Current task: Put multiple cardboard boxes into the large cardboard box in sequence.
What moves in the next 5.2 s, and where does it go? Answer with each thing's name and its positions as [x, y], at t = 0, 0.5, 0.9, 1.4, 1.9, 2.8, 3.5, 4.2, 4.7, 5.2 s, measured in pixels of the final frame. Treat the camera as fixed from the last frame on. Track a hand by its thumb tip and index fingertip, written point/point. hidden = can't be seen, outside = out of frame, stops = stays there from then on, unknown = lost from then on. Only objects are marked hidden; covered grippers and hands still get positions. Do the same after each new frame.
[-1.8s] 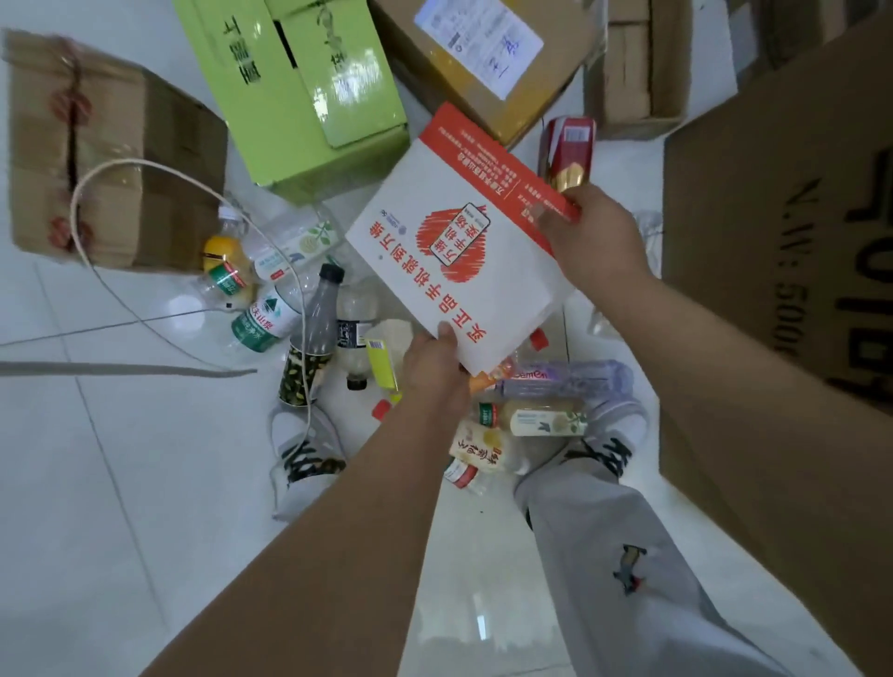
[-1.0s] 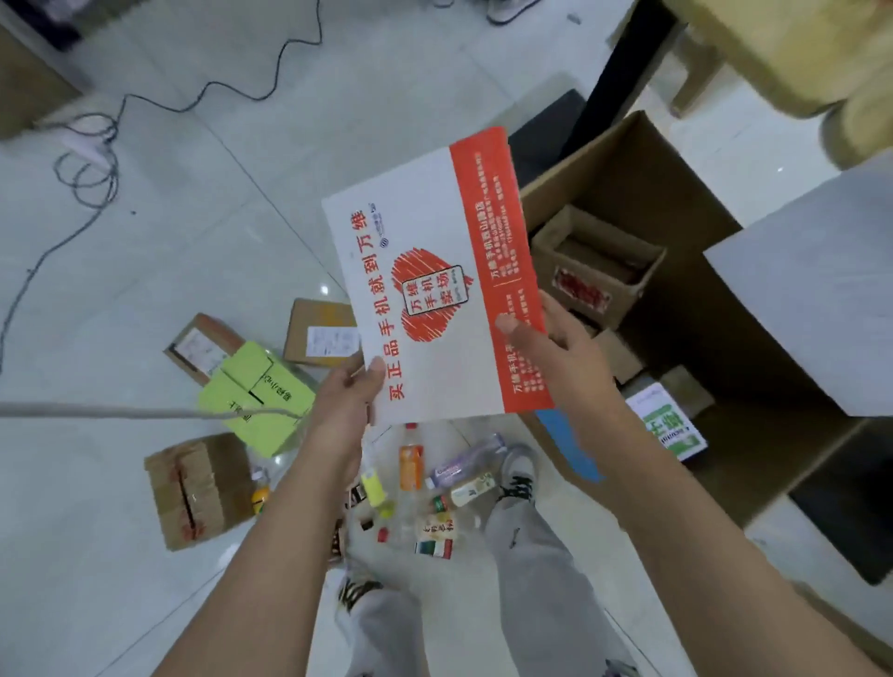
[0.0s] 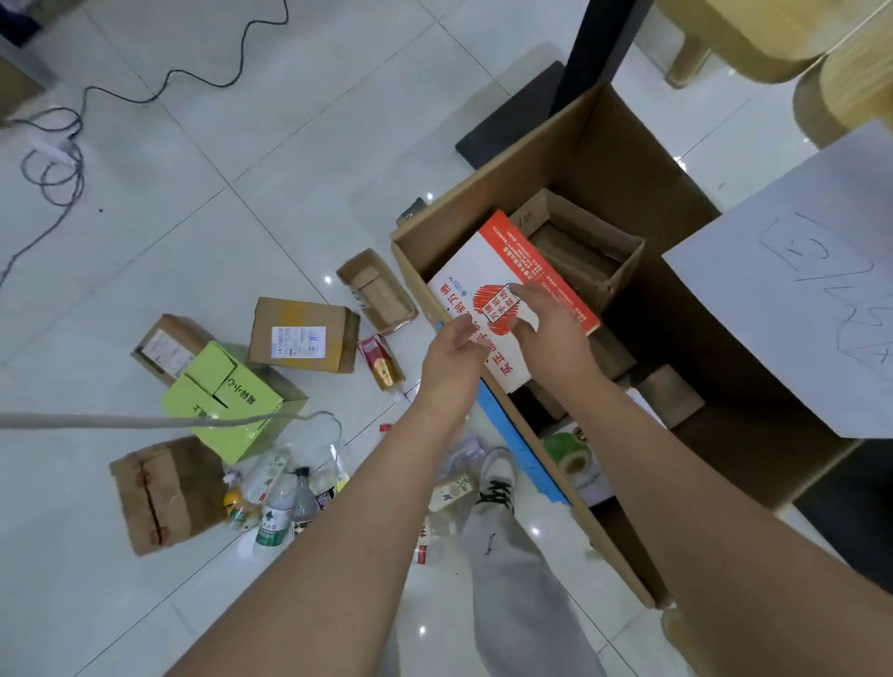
worn brown box with red logos: [167, 493] [167, 493] [167, 493] [167, 493] [162, 483] [124, 414] [359, 306] [616, 375] [670, 346] [670, 346]
left hand: [484, 343]/[471, 315] [337, 393]/[327, 362] [164, 511]/[164, 486] [82, 575]/[85, 545] [157, 521]/[143, 513] [90, 526]/[84, 507] [210, 378]/[233, 369] [620, 381]/[615, 374] [707, 415]/[708, 423] [627, 375]/[629, 361]
right hand: [514, 319]/[511, 288] [336, 367]/[343, 346] [147, 497]/[161, 471] [93, 537]/[113, 519] [156, 496]/[157, 498] [130, 452]/[133, 451] [363, 408]/[327, 386] [739, 415]/[729, 387] [725, 454]/[723, 461] [650, 393]/[659, 374]

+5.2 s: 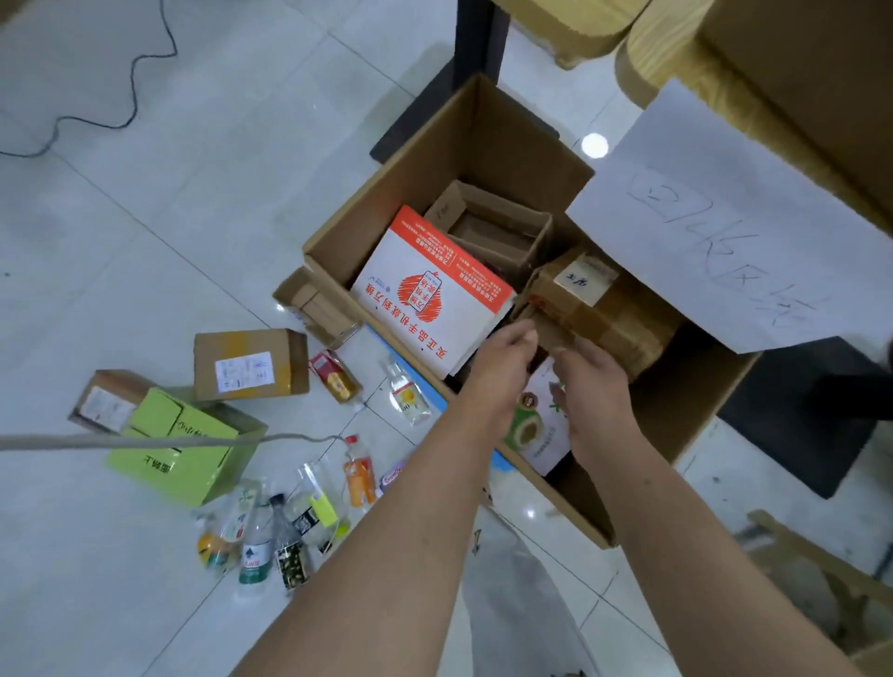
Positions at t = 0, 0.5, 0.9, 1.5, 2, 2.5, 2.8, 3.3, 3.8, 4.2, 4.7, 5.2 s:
lime green cardboard box: [184, 445] [184, 445] [184, 445] [167, 452] [163, 447] [26, 430] [66, 227] [498, 244] [561, 405] [561, 406] [560, 425] [560, 425]
left hand: [534, 338]/[538, 326] [239, 411]/[243, 394] [147, 523]/[154, 500] [155, 488]/[133, 490] [181, 493]/[181, 500] [37, 516]/[55, 510] [77, 352]/[99, 357] [469, 362]/[459, 361] [514, 461]/[525, 471] [495, 429]/[492, 414] [343, 457]/[342, 440] [241, 459]/[244, 452]
right hand: [555, 351]/[565, 333] [264, 409]/[281, 376] [148, 518]/[165, 491] [183, 444]/[188, 436] [190, 438]/[192, 431] [75, 425]/[73, 394] [164, 260]/[171, 208] [613, 280]/[612, 224] [590, 450]/[588, 399] [581, 448]/[580, 408] [369, 389]/[366, 363] [250, 395]/[264, 371]

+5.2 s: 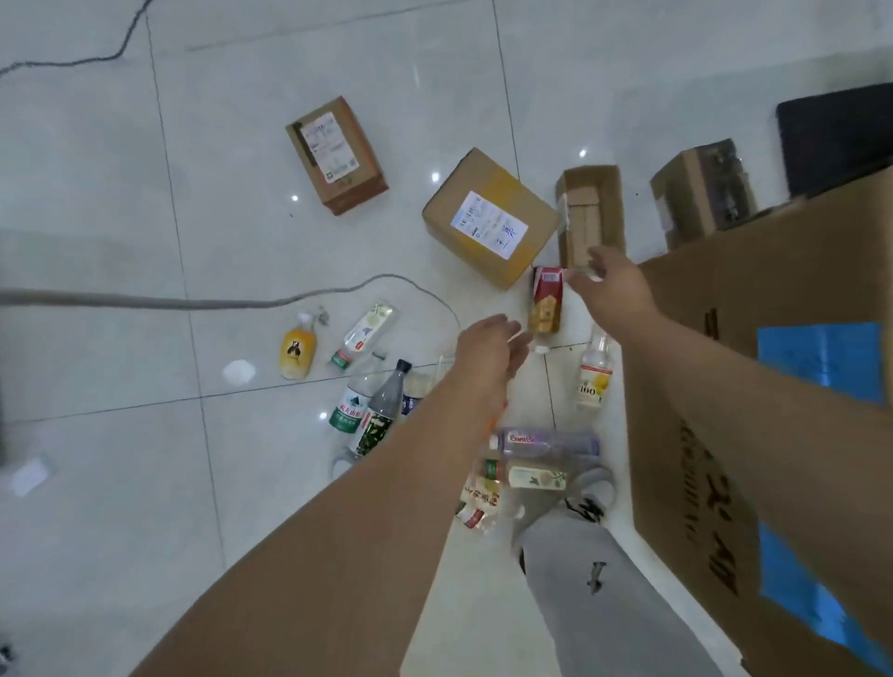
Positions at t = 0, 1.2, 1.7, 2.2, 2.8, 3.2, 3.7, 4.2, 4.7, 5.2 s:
brown box with yellow tape: [490, 219] [595, 225] outside outside outside stops
left hand: [509, 332]/[516, 327] [576, 353]/[531, 313] unknown
right hand: [566, 272]/[585, 255] [888, 334]/[852, 274] unknown

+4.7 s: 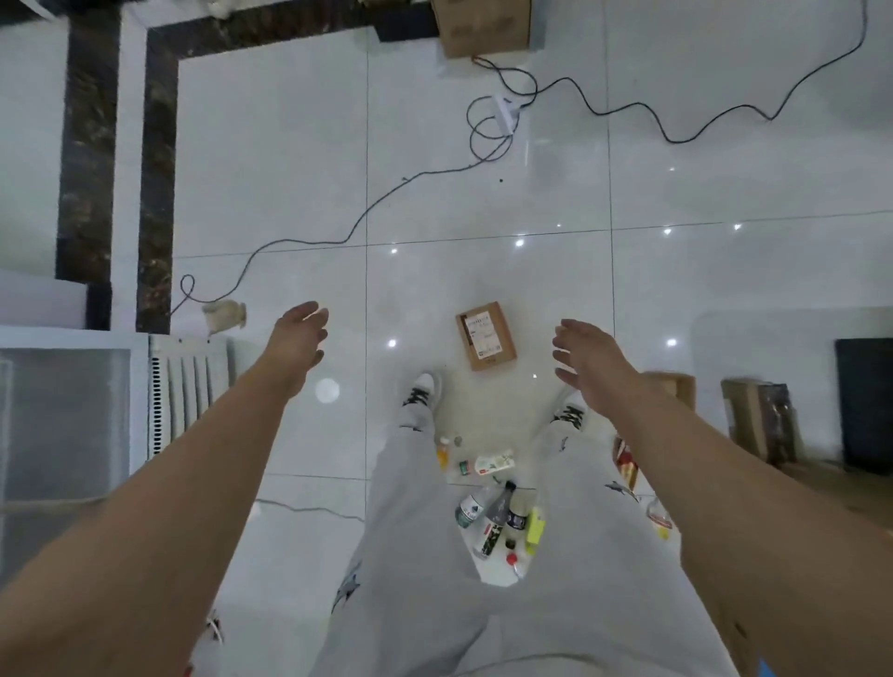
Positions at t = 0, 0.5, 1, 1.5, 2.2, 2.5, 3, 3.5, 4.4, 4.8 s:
small flat brown box with shipping label: [486, 335] [486, 335] [488, 334] [580, 364] outside outside outside outside stops
small open-top brown box: [671, 391] [671, 391] [671, 391] [671, 391] [671, 391] [671, 391] [671, 391] [671, 391] [669, 411] [716, 394]
left hand: [327, 311]/[322, 305] [453, 292]/[440, 286] [483, 328]/[478, 335] [567, 356]/[568, 360] outside outside [872, 582]/[867, 570] [806, 483]/[818, 488] [597, 403]/[601, 399] [693, 387]/[667, 382]
right hand: [555, 332]/[556, 325] [535, 332]/[542, 334] [501, 338]/[509, 340] [595, 376]/[606, 387] outside outside [872, 628]/[877, 603] outside [646, 421]/[646, 416] [690, 418]/[697, 405]

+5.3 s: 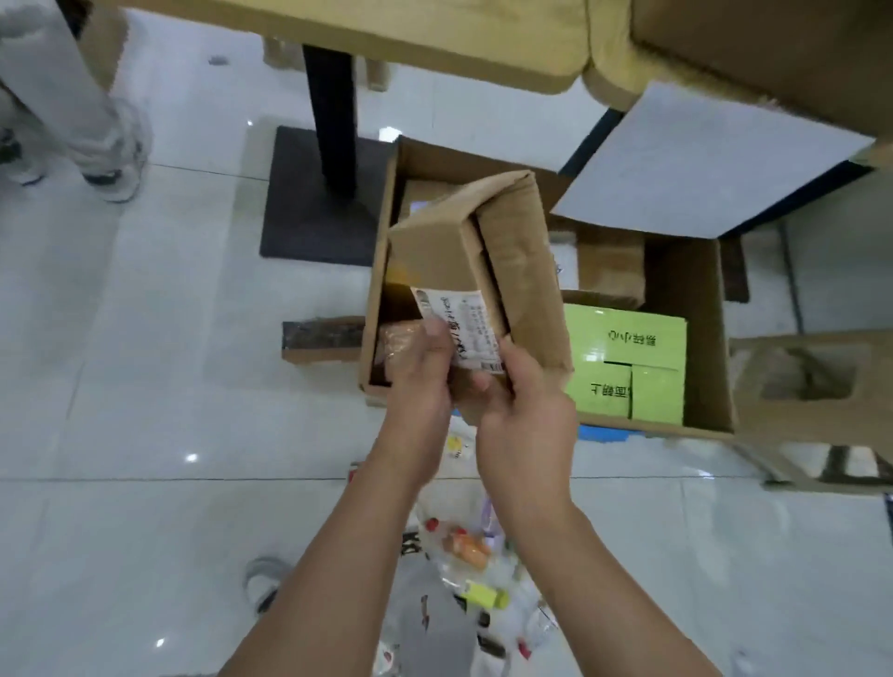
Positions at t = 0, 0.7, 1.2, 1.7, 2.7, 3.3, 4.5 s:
small open-top brown box: [481, 276] [539, 333] stops
brown box with dark tape: [322, 341] [322, 341] [322, 341] [322, 341] [251, 366] [266, 413] [620, 328]
left hand: [437, 318]/[476, 314] [494, 363]/[490, 353] [412, 309]/[419, 294] [216, 420]/[221, 403] [230, 462]/[223, 456] [108, 361]/[180, 391] [547, 358]/[525, 343]
right hand: [486, 372]/[476, 329] [521, 378]/[512, 355] [467, 299]/[465, 266] [273, 377]/[256, 359] [242, 399]/[262, 342] [318, 444]/[264, 398] [607, 387]/[619, 371]

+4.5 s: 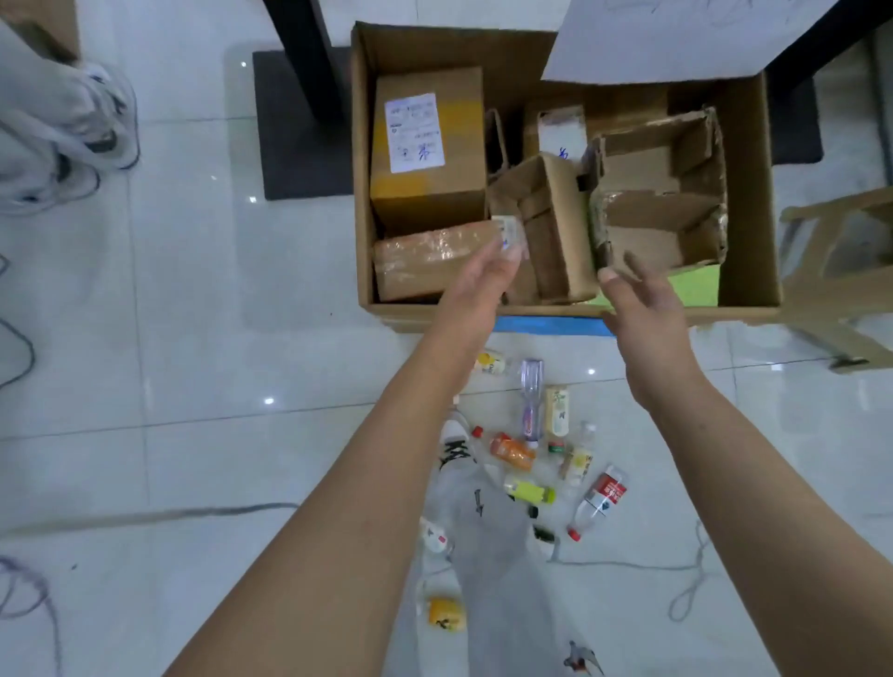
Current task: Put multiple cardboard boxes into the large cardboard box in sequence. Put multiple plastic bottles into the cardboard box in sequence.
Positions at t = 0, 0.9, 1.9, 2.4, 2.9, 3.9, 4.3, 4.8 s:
clear water bottle with red cap and red label: [599, 501] [599, 501] [599, 501] [599, 501] [591, 512] [618, 533] [623, 527] [715, 637]
left hand: [521, 244]/[507, 236] [276, 497]/[288, 469] outside outside [604, 570]/[598, 559] [615, 572]/[607, 563] [631, 595]/[623, 585] outside
right hand: [604, 271]/[622, 253] [396, 446]/[397, 423] outside outside/[698, 645] [619, 525]/[604, 512] [642, 537]/[620, 522] [646, 558]/[638, 538] outside

